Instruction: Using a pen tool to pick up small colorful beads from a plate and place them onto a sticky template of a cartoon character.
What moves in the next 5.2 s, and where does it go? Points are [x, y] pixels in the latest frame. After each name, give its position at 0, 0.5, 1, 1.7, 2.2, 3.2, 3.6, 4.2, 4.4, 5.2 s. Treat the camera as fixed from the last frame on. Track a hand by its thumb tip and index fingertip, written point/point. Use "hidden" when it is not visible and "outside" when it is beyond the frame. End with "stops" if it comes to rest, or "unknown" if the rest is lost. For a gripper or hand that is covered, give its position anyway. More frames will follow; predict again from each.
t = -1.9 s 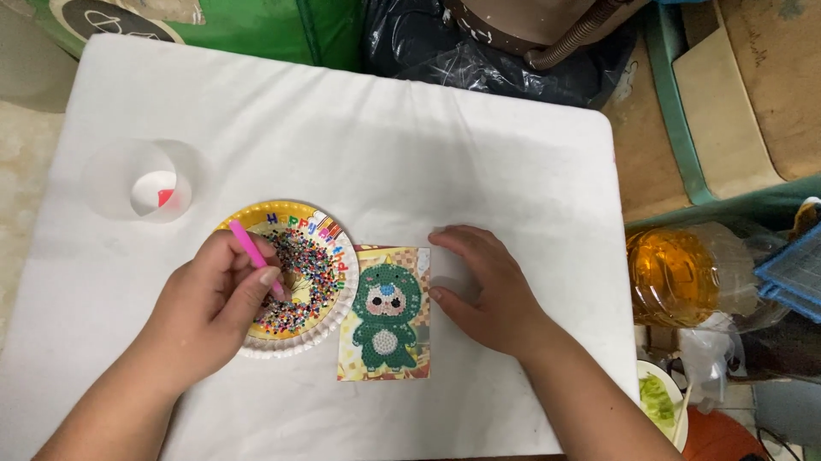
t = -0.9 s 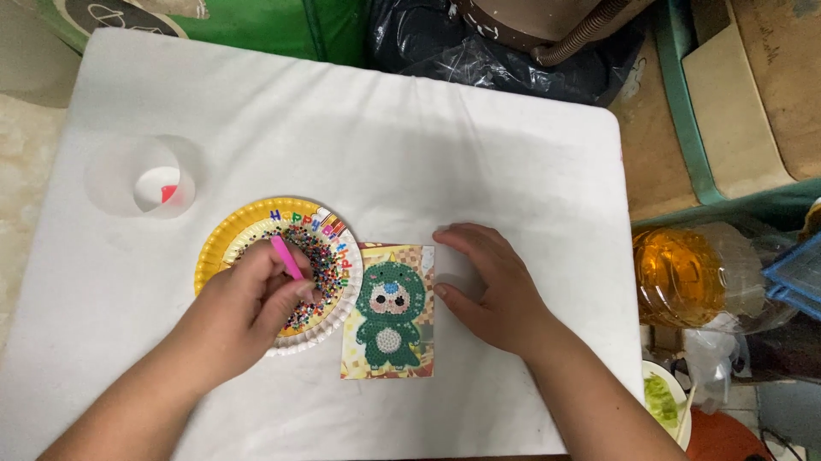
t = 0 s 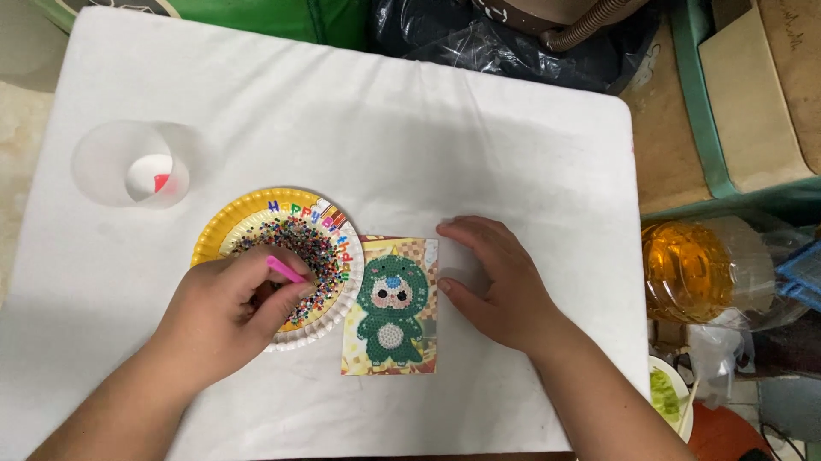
pink pen tool: [289, 273] [284, 268] [260, 249] [278, 255] [266, 251] [297, 269] [297, 269] [284, 261] [342, 265] [411, 264]
left hand: [303, 290]/[296, 286] [296, 286]/[301, 285] [284, 268]/[278, 259] [299, 268]/[295, 265] [287, 272]/[283, 253] [313, 281]/[305, 274] [311, 282]/[303, 278] [308, 275]/[304, 269] [360, 283]/[353, 276] [422, 276]/[411, 266]

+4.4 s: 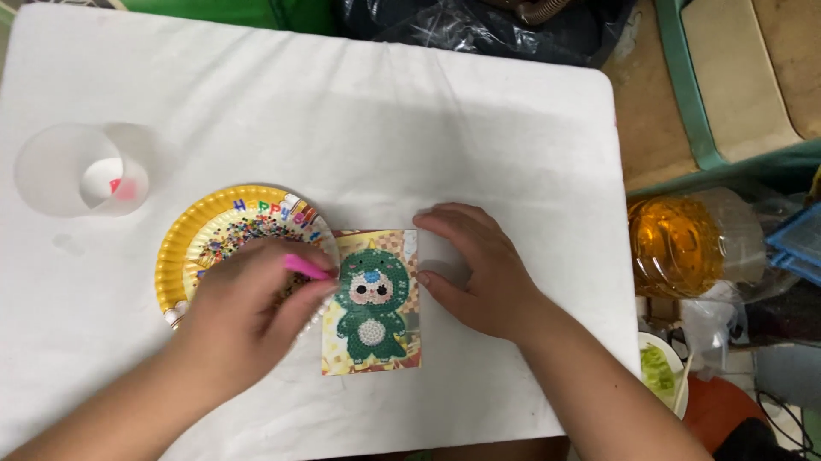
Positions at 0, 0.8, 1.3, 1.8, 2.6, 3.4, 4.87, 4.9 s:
pink pen tool: [309, 269] [384, 263] [387, 264] [380, 260] [145, 242] [243, 281] [384, 261] [385, 262]
left hand: [329, 286]/[322, 280] [397, 275]/[384, 264] [400, 274]/[385, 269] [396, 274]/[384, 264] [178, 240]/[169, 242] [259, 295]/[261, 290] [395, 273]/[387, 262] [396, 273]/[387, 262]
right hand: [426, 274]/[418, 221] [430, 271]/[421, 231] [429, 272]/[420, 231] [430, 273]/[420, 232] [431, 266]/[414, 238] [431, 265]/[413, 226] [431, 268]/[421, 229] [431, 268]/[421, 229]

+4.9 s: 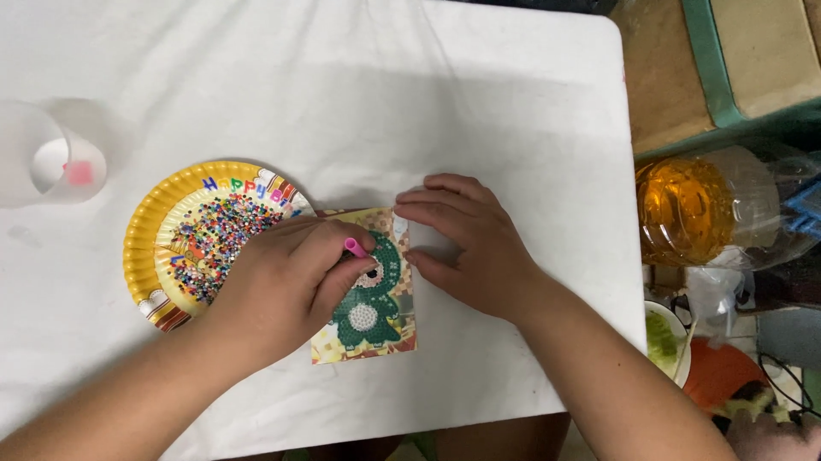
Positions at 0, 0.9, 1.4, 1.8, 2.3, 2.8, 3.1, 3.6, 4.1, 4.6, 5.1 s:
pink pen tool: [357, 250] [362, 248] [208, 244] [196, 277] [201, 267] [178, 258] [216, 271] [223, 276] [181, 261] [220, 274] [205, 270]
left hand: [370, 262]/[360, 250] [374, 258]/[358, 251] [256, 257]/[246, 238] [214, 291]/[212, 279] [215, 284]/[227, 273] [208, 275]/[204, 257] [234, 286]/[232, 283] [239, 290]/[238, 282] [203, 275]/[205, 266] [238, 285]/[231, 276] [228, 284]/[219, 272]

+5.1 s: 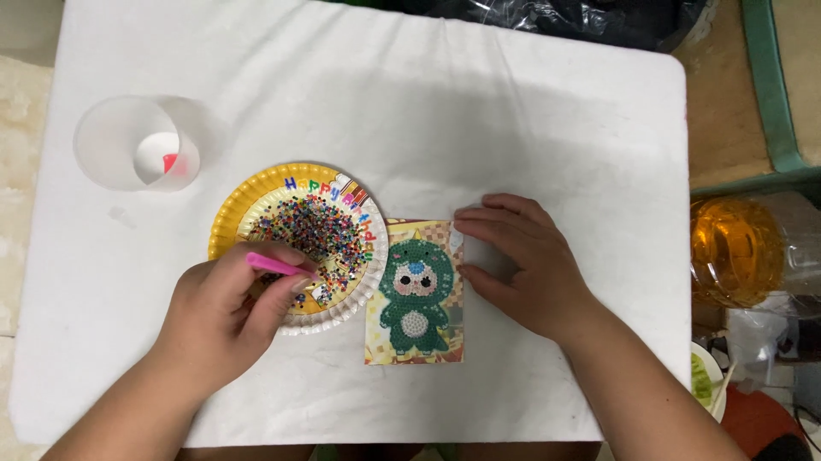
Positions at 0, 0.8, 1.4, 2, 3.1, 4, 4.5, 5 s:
pink pen tool: [280, 266] [431, 256] [433, 256] [424, 247] [221, 227] [236, 251] [258, 250] [236, 243]
left hand: [298, 281]/[292, 269] [436, 269]/[426, 259] [439, 269]/[426, 258] [438, 267]/[434, 252] [239, 237]/[239, 231] [257, 268]/[253, 256] [273, 264]/[278, 254] [260, 255]/[258, 249]

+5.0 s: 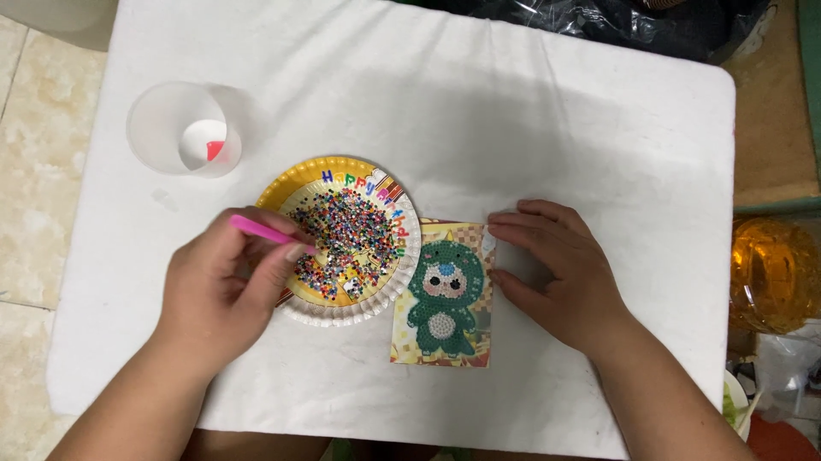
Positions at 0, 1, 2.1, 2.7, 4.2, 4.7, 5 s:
pink pen tool: [273, 236] [289, 239] [332, 265] [457, 260] [316, 200] [262, 179] [257, 173]
green cartoon character template card: [443, 293] [443, 293] [443, 293] [443, 293] [443, 293] [444, 295] [452, 310]
left hand: [295, 249]/[294, 243] [310, 254]/[304, 247] [360, 283]/[355, 269] [467, 276]/[463, 264] [348, 216]/[344, 204] [294, 185]/[287, 178] [288, 178]/[280, 174]
right hand: [495, 271]/[492, 230] [497, 273]/[493, 229] [494, 273]/[494, 232] [502, 271]/[496, 235] [499, 271]/[495, 235] [477, 365]/[495, 238] [513, 300]/[525, 222]

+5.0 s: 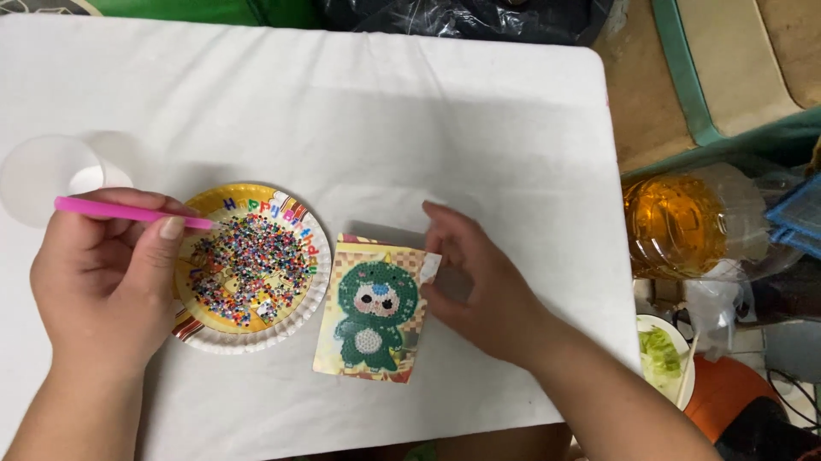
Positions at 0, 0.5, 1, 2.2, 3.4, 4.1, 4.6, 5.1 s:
pink pen tool: [135, 214] [123, 213] [131, 214] [221, 235] [230, 247] [382, 276] stops
green cartoon character template card: [373, 310] [399, 256] [397, 258] [385, 320] stops
left hand: [172, 213]/[161, 211] [163, 210]/[153, 209] [168, 212]/[165, 211] [239, 252]/[233, 248] [258, 262]/[250, 253] [392, 293]/[387, 278] stops
right hand: [426, 288]/[424, 213] [463, 237]/[472, 186] [456, 236]/[456, 193] [424, 271]/[413, 250] stops

